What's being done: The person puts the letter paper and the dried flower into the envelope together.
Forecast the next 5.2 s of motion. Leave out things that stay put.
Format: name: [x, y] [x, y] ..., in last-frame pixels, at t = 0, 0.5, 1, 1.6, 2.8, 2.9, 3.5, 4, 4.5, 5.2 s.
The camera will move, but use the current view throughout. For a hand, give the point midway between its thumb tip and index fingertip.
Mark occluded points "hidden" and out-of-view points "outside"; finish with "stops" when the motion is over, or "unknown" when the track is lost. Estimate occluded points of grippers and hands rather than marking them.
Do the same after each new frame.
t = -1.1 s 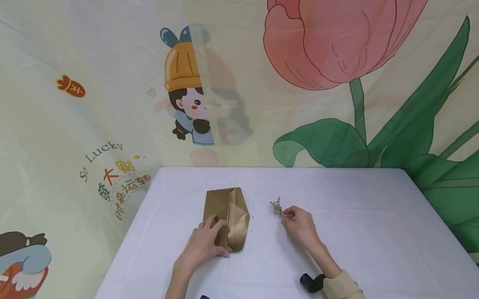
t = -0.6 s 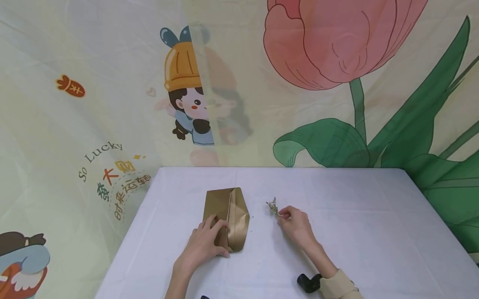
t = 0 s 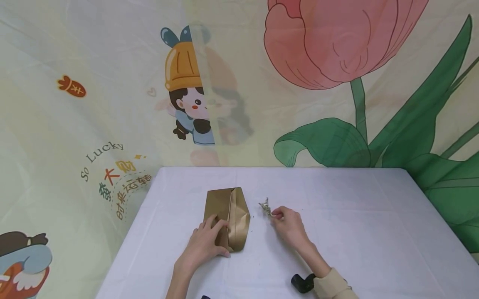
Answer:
small dried flower sprig: [266, 208] [259, 208] [254, 209] [249, 210] [241, 209] [241, 209] [238, 209] [235, 209] [233, 210] [231, 211]
right hand: [271, 219] [265, 219] [260, 220] [254, 220] [244, 218] [244, 217] [241, 217] [237, 218] [232, 219] [229, 221]

